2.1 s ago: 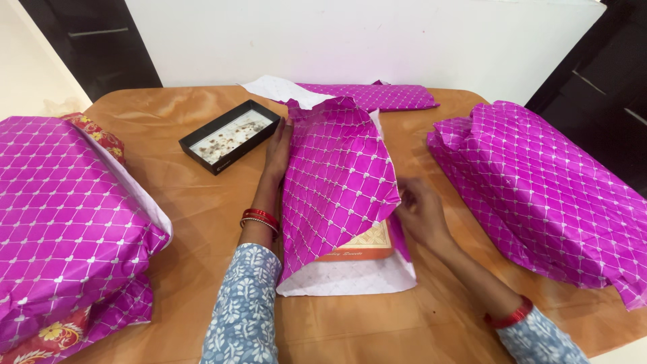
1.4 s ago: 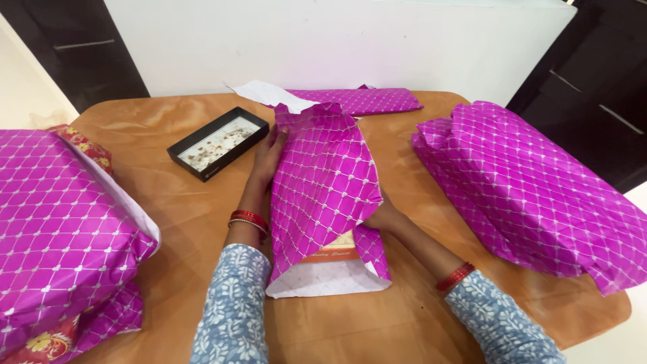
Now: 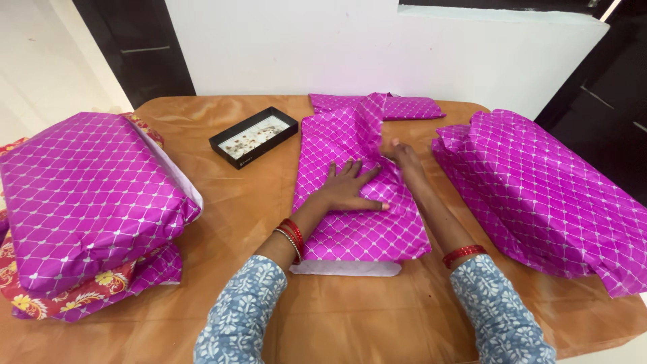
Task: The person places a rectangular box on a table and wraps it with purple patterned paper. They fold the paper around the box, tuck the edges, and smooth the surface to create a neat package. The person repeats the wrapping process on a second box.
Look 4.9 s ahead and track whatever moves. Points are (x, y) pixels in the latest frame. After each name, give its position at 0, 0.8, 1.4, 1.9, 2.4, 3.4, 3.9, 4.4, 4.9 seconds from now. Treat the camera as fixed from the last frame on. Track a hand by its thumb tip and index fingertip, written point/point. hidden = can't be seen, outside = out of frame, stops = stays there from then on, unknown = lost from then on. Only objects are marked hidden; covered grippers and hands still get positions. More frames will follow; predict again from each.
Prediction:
right hand: (394, 149)/(393, 144) (383, 154)/(397, 150) (363, 159)/(358, 151) (396, 126)/(395, 138) (378, 131)/(379, 134) (389, 95)/(382, 106) (401, 100)/(395, 104) (391, 111)/(388, 116) (409, 120)/(410, 122)

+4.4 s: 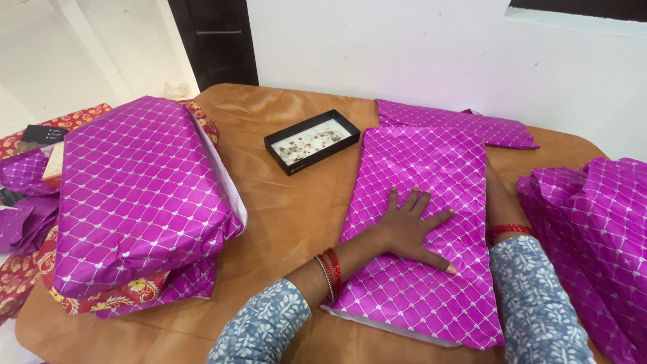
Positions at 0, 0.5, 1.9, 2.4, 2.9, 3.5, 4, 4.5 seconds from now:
purple patterned wrapping paper: (420, 227) (419, 225) (416, 241) (417, 242) (414, 239) (417, 223) (411, 218) (406, 216)
left hand: (448, 277)/(451, 210) (448, 275)/(449, 209) (352, 326)/(365, 259) (334, 302)/(351, 270) (344, 273)/(332, 234) (409, 272)/(401, 224) (461, 224)/(448, 187) (453, 188)/(438, 155)
right hand: (472, 139)/(465, 144) (493, 155)/(494, 158) (443, 325)/(448, 262) (450, 353)/(453, 281) (453, 346)/(452, 277) (482, 317)/(464, 257) (476, 321)/(457, 252) (470, 323)/(454, 255)

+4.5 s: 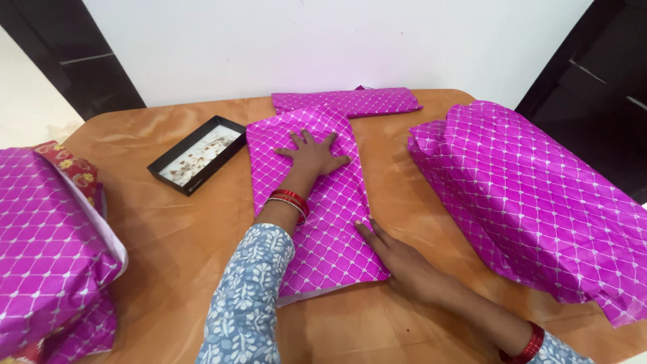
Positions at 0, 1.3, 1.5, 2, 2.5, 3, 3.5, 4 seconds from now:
left hand: (350, 160)/(333, 134) (335, 136)/(334, 128) (332, 132)/(317, 117) (336, 215)/(332, 183) (352, 257)/(336, 204) stops
right hand: (386, 277)/(357, 222) (391, 278)/(358, 222) (391, 276)/(359, 221) (391, 272)/(363, 223) (406, 266)/(400, 237) (398, 264)/(401, 259) (400, 285)/(407, 278) (383, 259)/(388, 236)

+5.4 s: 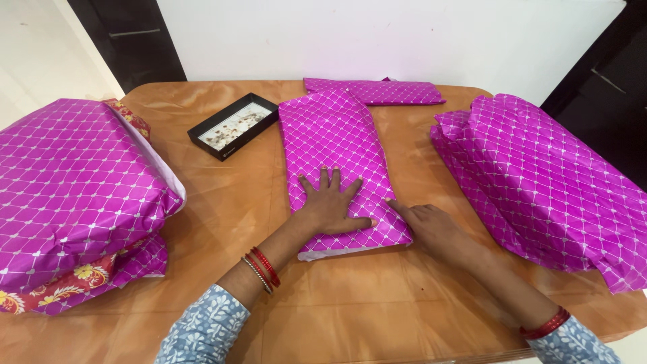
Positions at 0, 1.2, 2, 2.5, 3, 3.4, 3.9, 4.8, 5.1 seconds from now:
left hand: (373, 226)/(358, 177) (371, 232)/(358, 177) (376, 219)/(358, 176) (374, 211)/(358, 177) (374, 212)/(358, 176) (372, 221)/(358, 177) (371, 226)/(359, 177) stops
right hand: (411, 232)/(391, 199) (388, 223)/(387, 206) (393, 220)/(397, 200) (375, 245)/(408, 203) (394, 233)/(406, 195) (410, 240)/(416, 203) (418, 227)/(406, 221) (389, 227)/(387, 209) (386, 221)/(382, 210)

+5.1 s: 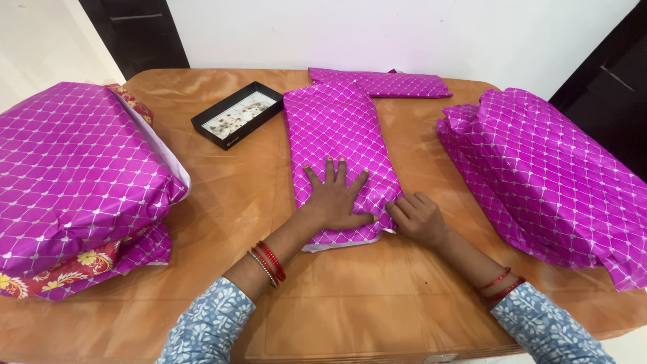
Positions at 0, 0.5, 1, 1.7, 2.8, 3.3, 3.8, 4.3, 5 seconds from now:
left hand: (375, 223)/(365, 170) (380, 214)/(364, 170) (382, 213)/(365, 170) (378, 216)/(365, 169) (362, 224)/(363, 171) (307, 222)/(323, 196) (305, 231)/(311, 207) (303, 235)/(317, 219) (307, 235)/(316, 227)
right hand: (392, 214)/(388, 203) (398, 223)/(389, 208) (386, 221)/(394, 210) (399, 228)/(392, 213) (378, 220)/(371, 211) (381, 224)/(361, 214) (367, 227)/(337, 216) (364, 226)/(330, 216) (355, 225)/(324, 216)

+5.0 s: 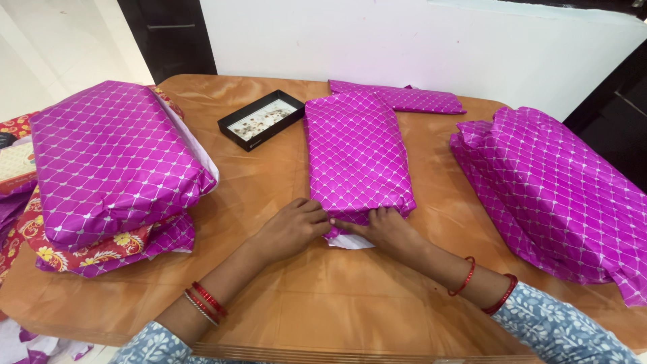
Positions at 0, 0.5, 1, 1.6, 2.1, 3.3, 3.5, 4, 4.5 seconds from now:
left hand: (321, 234)/(329, 226) (320, 226)/(329, 217) (331, 233)/(338, 201) (328, 253)/(335, 242) (321, 230)/(331, 223) (322, 233)/(323, 225) (319, 237)/(324, 224) (328, 237)/(341, 220) (331, 237)/(336, 226)
right hand: (365, 229)/(336, 218) (365, 228)/(335, 220) (367, 229)/(341, 216) (365, 226)/(334, 216) (364, 228)/(334, 219) (370, 231)/(345, 218) (373, 233)/(352, 224) (385, 235)/(355, 220) (427, 224)/(417, 214)

